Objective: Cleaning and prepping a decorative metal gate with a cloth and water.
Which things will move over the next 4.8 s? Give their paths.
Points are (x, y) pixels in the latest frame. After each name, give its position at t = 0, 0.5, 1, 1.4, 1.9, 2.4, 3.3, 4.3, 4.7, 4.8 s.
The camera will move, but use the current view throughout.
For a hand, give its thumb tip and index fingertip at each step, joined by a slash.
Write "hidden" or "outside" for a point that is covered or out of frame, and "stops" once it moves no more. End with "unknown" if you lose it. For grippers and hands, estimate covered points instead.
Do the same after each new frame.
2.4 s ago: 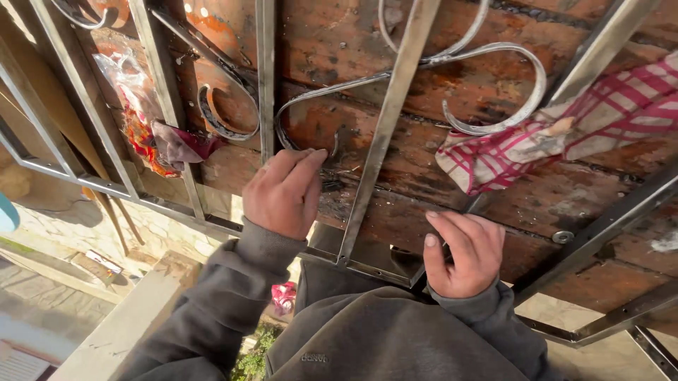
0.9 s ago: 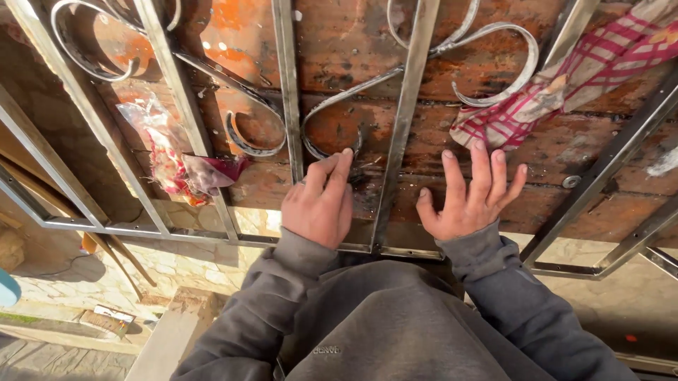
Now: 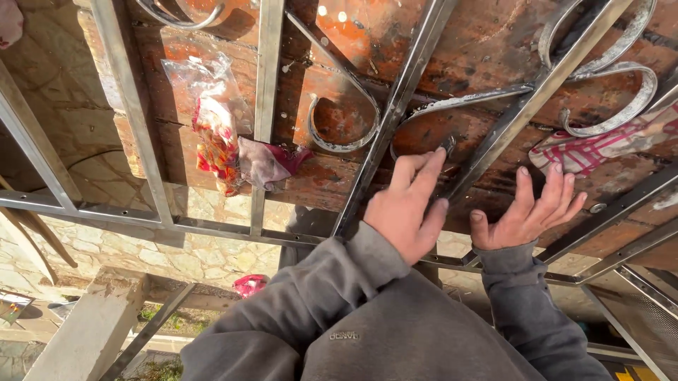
left hand: (446, 210)/(439, 153) (403, 183)/(405, 164) (416, 176)/(420, 152) (448, 165)/(451, 146) (425, 179)/(442, 150) (421, 179)/(436, 150) (433, 175)/(434, 145) (434, 170)/(441, 151) (452, 148)/(447, 139) (446, 156)/(445, 146)
right hand: (477, 208)/(526, 168) (477, 207)/(520, 167) (485, 212)/(521, 173) (493, 215)/(521, 179) (494, 216)/(520, 181) (492, 219)/(517, 185) (496, 222)/(515, 191) stops

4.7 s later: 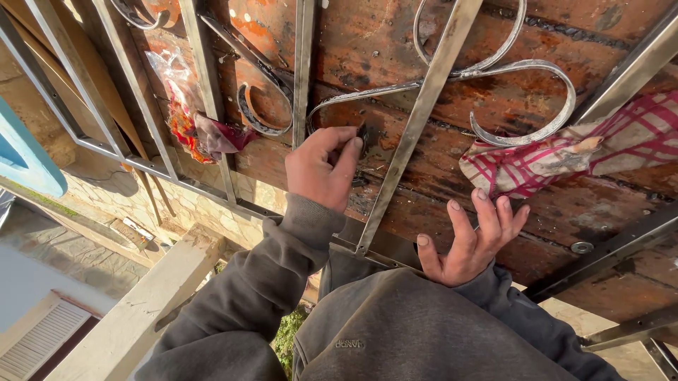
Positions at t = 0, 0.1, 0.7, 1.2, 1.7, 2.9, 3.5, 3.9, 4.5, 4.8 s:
left hand: (355, 144)/(353, 135) (344, 150)/(344, 140) (337, 159)/(339, 151) (337, 161)/(347, 149) (334, 157)/(343, 143) (302, 169)/(305, 156) (342, 156)/(343, 146) (347, 157)/(351, 147) (361, 145)/(363, 138) (353, 152)/(360, 141)
right hand: (423, 235)/(452, 204) (423, 235)/(451, 205) (424, 233)/(453, 204) (422, 229)/(449, 200) (418, 225)/(447, 197) (398, 209)/(454, 187) (409, 217)/(450, 186) (417, 217)/(455, 186) stops

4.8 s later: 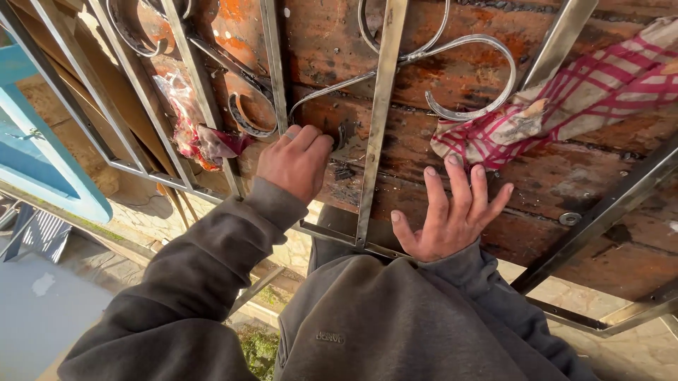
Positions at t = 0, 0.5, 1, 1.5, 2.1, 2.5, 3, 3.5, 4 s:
crumpled red floral rag: (201, 141) (201, 141) (201, 141) (201, 141) (201, 141) (201, 141) (201, 141) (296, 141) (332, 172)
small dark sandpaper piece: (336, 142) (338, 138) (332, 142) (333, 143) (221, 156) (156, 164) (83, 173) (147, 175) (156, 185)
left hand: (326, 158)/(330, 147) (331, 148)/(332, 142) (326, 147)/(325, 141) (321, 148)/(319, 142) (330, 155)/(330, 148) (311, 168)/(310, 162) (85, 180)/(78, 172) (144, 182)/(141, 177) (153, 187)/(154, 181)
right hand: (397, 213)/(430, 175) (396, 216)/(430, 174) (394, 221)/(427, 177) (392, 220)/(423, 177) (391, 219)/(425, 176) (368, 232)/(408, 185) (145, 188)/(120, 170) (216, 167)/(193, 151) (263, 163)/(260, 143)

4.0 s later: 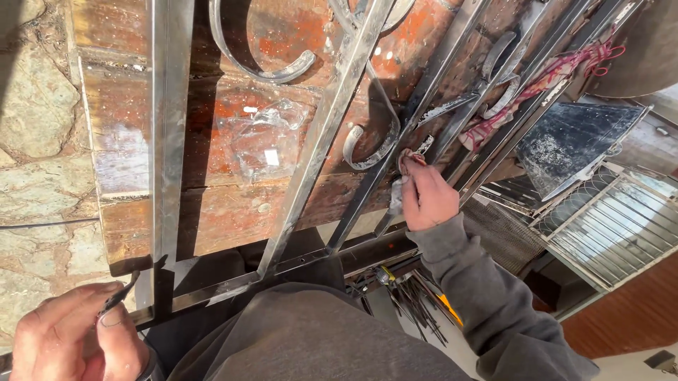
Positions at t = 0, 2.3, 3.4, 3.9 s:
crumpled red floral rag: (406, 175) (425, 199) (440, 186) (412, 228)
small dark sandpaper piece: (119, 295) (106, 315) (130, 317) (112, 263)
left hand: (111, 304)/(100, 293) (80, 297)/(79, 313) (124, 307)/(129, 320) (109, 294)/(101, 286)
right hand: (406, 178)/(405, 159) (420, 195)/(413, 156) (439, 193)/(414, 152) (415, 235)/(423, 214)

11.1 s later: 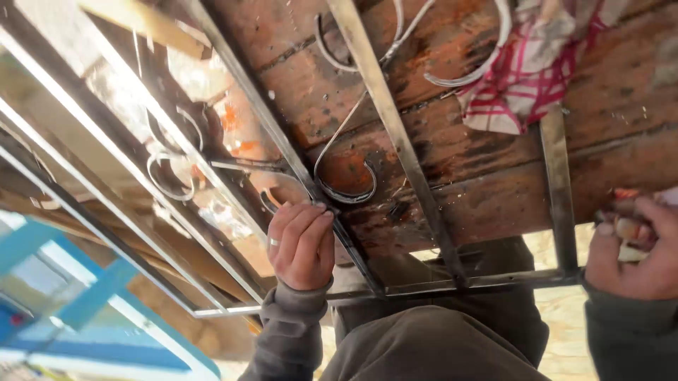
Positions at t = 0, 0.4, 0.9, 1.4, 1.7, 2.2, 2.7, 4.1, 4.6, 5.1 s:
crumpled red floral rag: (630, 224) (606, 228) (601, 242) (623, 251) (615, 249) (620, 253) (626, 262) (614, 253) (622, 253) (622, 249)
small dark sandpaper piece: (394, 164) (359, 178) (325, 192) (346, 194) (337, 195) (329, 200) (337, 201) (340, 199) (342, 202) (336, 195)
left hand: (327, 206)/(327, 202) (334, 195)/(331, 192) (337, 200)/(331, 194) (347, 200)/(342, 194) (349, 201)/(343, 195) (352, 205)/(343, 199) (352, 203)/(341, 198) stops
right hand: (613, 218)/(633, 201) (593, 232)/(596, 207) (594, 244)/(592, 221) (596, 252)/(614, 229) (591, 256)/(612, 230) (598, 260)/(619, 228) (597, 264)/(622, 230) (589, 258)/(609, 222) (598, 262)/(616, 225) (605, 262)/(618, 223)

